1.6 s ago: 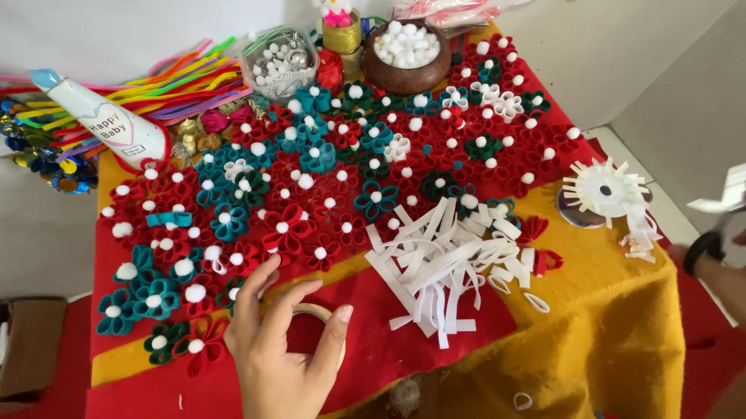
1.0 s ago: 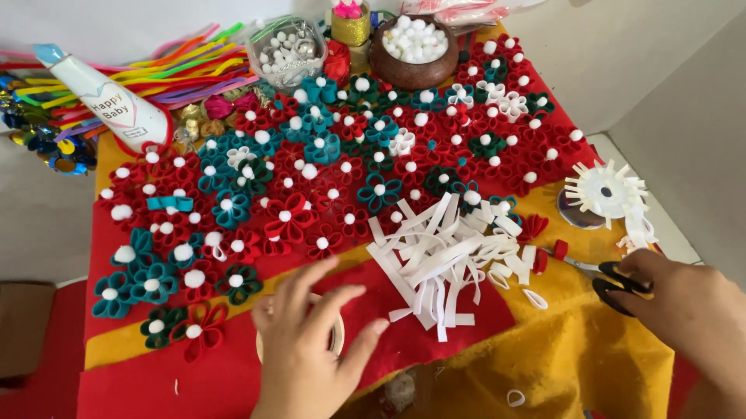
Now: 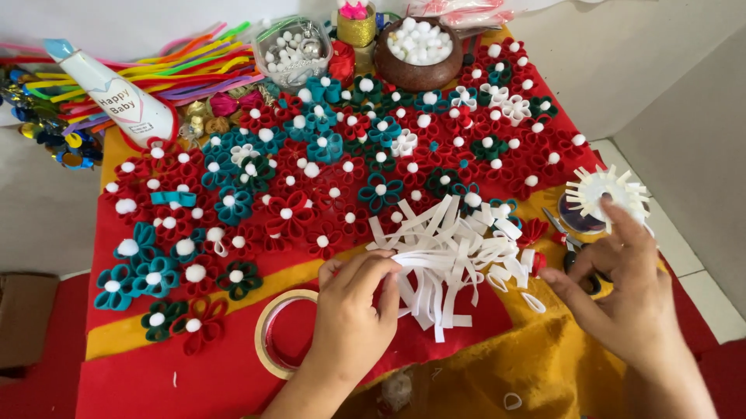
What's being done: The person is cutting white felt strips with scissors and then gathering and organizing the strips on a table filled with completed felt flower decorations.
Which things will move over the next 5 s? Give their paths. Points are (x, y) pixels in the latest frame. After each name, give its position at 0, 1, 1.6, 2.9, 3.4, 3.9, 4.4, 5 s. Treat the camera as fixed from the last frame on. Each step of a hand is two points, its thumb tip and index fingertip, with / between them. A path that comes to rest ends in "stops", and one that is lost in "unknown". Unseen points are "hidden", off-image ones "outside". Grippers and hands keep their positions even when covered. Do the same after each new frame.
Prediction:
white felt strip: (410, 258) (384, 272) (360, 254) (420, 317) (430, 311) (420, 304) (419, 298) (430, 304)
left hand: (394, 275)/(398, 272) (380, 283)/(378, 259) (347, 264)/(346, 248) (411, 301)/(408, 290) (430, 322)/(418, 290) (412, 306)/(408, 281) (413, 305)/(392, 266) (410, 307)/(395, 279)
right hand: (550, 271)/(598, 230) (467, 266)/(482, 235) (442, 271)/(433, 259) (441, 321)/(439, 313) (440, 317)/(441, 311) (438, 315)/(442, 287) (445, 314)/(450, 306) (446, 317)/(454, 291)

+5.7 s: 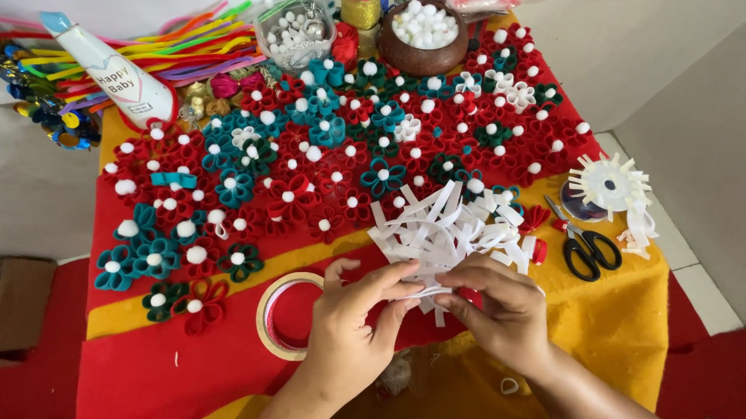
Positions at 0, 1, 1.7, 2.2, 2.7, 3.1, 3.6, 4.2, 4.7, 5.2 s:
black-handled scissors: (578, 237) (578, 237) (578, 237) (578, 237) (578, 237) (578, 237) (577, 246) (635, 278) (434, 367) (429, 363)
roll of masking tape: (298, 317) (298, 317) (298, 317) (298, 317) (298, 317) (298, 317) (298, 317) (262, 324) (253, 329) (253, 329)
white felt strip: (424, 292) (419, 286) (425, 287) (420, 272) (436, 281) (434, 289) (421, 279) (379, 275) (405, 311) (394, 325)
left hand: (410, 300)/(414, 268) (429, 305)/(418, 268) (416, 294)/(410, 291) (406, 281)/(403, 275) (424, 289)/(424, 280) (427, 298)/(430, 285) (411, 285)/(416, 277) (368, 286)/(373, 276) (396, 318)/(404, 315) (414, 322)/(411, 328)
right hand: (437, 299)/(439, 286) (443, 290)/(444, 286) (450, 287)/(451, 285) (488, 272)/(488, 274) (466, 298)/(471, 257) (529, 270)/(533, 269) (581, 273)/(599, 264) (615, 319)/(670, 271) (442, 416)/(442, 376) (442, 403)/(430, 380)

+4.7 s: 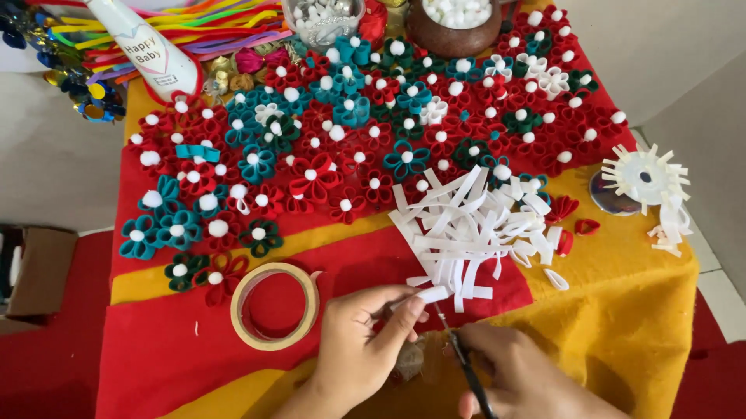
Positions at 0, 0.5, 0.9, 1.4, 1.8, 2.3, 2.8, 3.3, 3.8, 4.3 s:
black-handled scissors: (459, 353) (458, 347) (453, 341) (447, 338) (450, 336) (452, 349) (429, 336) (454, 354) (484, 355) (481, 345)
white felt strip: (429, 296) (417, 309) (411, 305) (405, 302) (404, 302) (387, 284) (379, 279) (387, 285) (404, 299) hidden
left hand: (420, 302)/(426, 300) (438, 308)/(433, 313) (430, 301)/(427, 303) (423, 299)/(420, 302) (424, 298)/(421, 298) (398, 281)/(401, 282) (390, 277)/(394, 277) (402, 279)/(402, 286) (422, 305)/(421, 303) (444, 391)/(436, 383)
right hand: (463, 402)/(459, 364) (466, 389)/(449, 367) (457, 379)/(449, 368) (447, 372)/(448, 368) (437, 369)/(462, 364) (469, 350)/(422, 382) (432, 377)/(466, 373) (450, 389)/(472, 378) (480, 395)/(490, 382) (482, 391)/(497, 360)

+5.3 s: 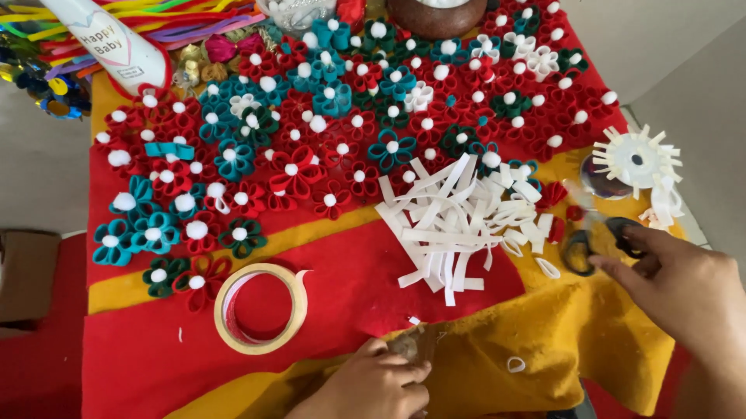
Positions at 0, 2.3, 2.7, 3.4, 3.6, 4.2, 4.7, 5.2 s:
black-handled scissors: (594, 229) (560, 226) (560, 226) (560, 226) (560, 226) (560, 226) (581, 240) (606, 254)
white felt strip: hidden (350, 277) (362, 272) (393, 281) (394, 282) (406, 288) (398, 277) (396, 279)
left hand: (424, 414)/(408, 405) (361, 279)/(364, 277) (370, 273)/(374, 271) (401, 279)/(411, 271) (402, 279)/(413, 275) (413, 285)/(417, 286) (402, 280)/(402, 265) (410, 278)/(411, 280)

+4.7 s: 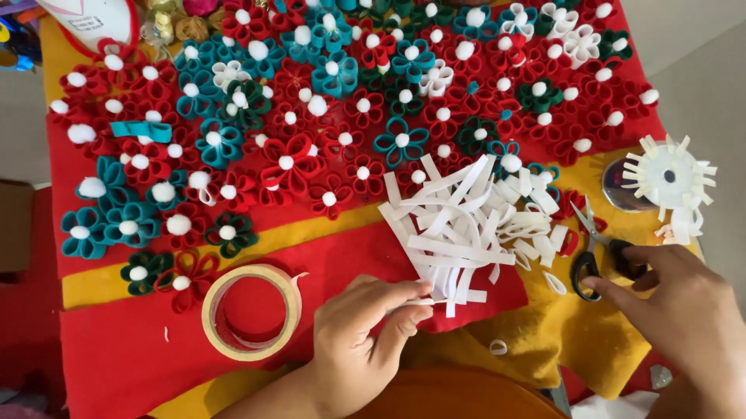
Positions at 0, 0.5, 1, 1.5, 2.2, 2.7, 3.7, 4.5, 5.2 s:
black-handled scissors: (598, 244) (627, 266) (490, 361) (485, 353) (488, 346) (599, 366) (540, 321) (554, 307) (583, 292)
white felt strip: (417, 303) (415, 306) (426, 316) (427, 320) (435, 318) (441, 313) (441, 319) (456, 307) (401, 263)
small piece of masking tape: (439, 301) (439, 302) (464, 308) (470, 314) (597, 351) (703, 382) (587, 305) (602, 288) (657, 275)
left hand: (421, 306)/(422, 289) (431, 307)/(430, 306) (449, 316)/(446, 311) (458, 323)/(453, 326) (461, 319)/(459, 317) (464, 323)/(457, 296) (461, 322)/(456, 316) (448, 316)/(447, 306) (389, 271)/(392, 261)
right hand: (594, 280)/(631, 257) (601, 302)/(625, 283) (517, 413)/(479, 375) (506, 410)/(485, 367) (497, 403)/(494, 363) (520, 358)/(550, 329) (475, 322)/(500, 304) (486, 316)/(517, 287) (505, 313)/(543, 273)

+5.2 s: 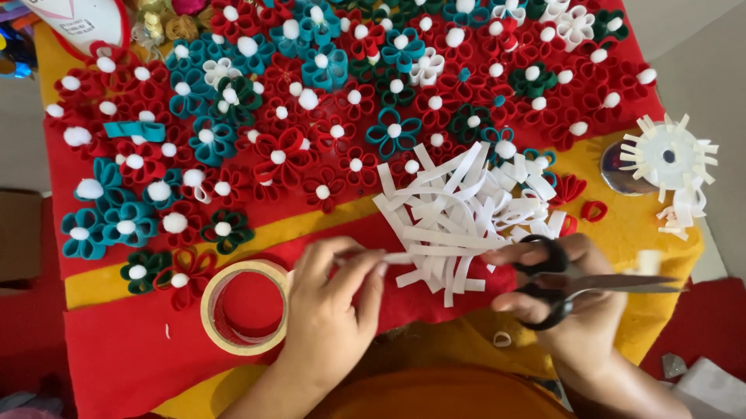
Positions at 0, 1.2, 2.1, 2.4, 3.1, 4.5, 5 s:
black-handled scissors: (574, 283) (535, 257) (516, 312) (500, 331) (456, 373) (494, 287) (492, 304)
white felt strip: (390, 258) (363, 250) stops
white felt strip: (455, 239) (456, 247) (432, 275) (398, 268) (414, 313) (435, 282) (438, 287)
small piece of masking tape: (648, 263) hidden (538, 307) (512, 366) hidden (515, 285) (503, 324)
left hand: (379, 267)/(383, 257) (385, 246)/(411, 244) (397, 266)/(398, 260) (385, 257)/(375, 251) (404, 265)/(406, 256) (429, 282)/(387, 222) (432, 290)/(412, 234)
right hand: (496, 306)/(535, 265) (520, 250)/(540, 254) (477, 317)/(508, 293) (460, 311)/(485, 305) (457, 346)/(454, 344) (447, 300)/(476, 275) (447, 294)/(467, 279)

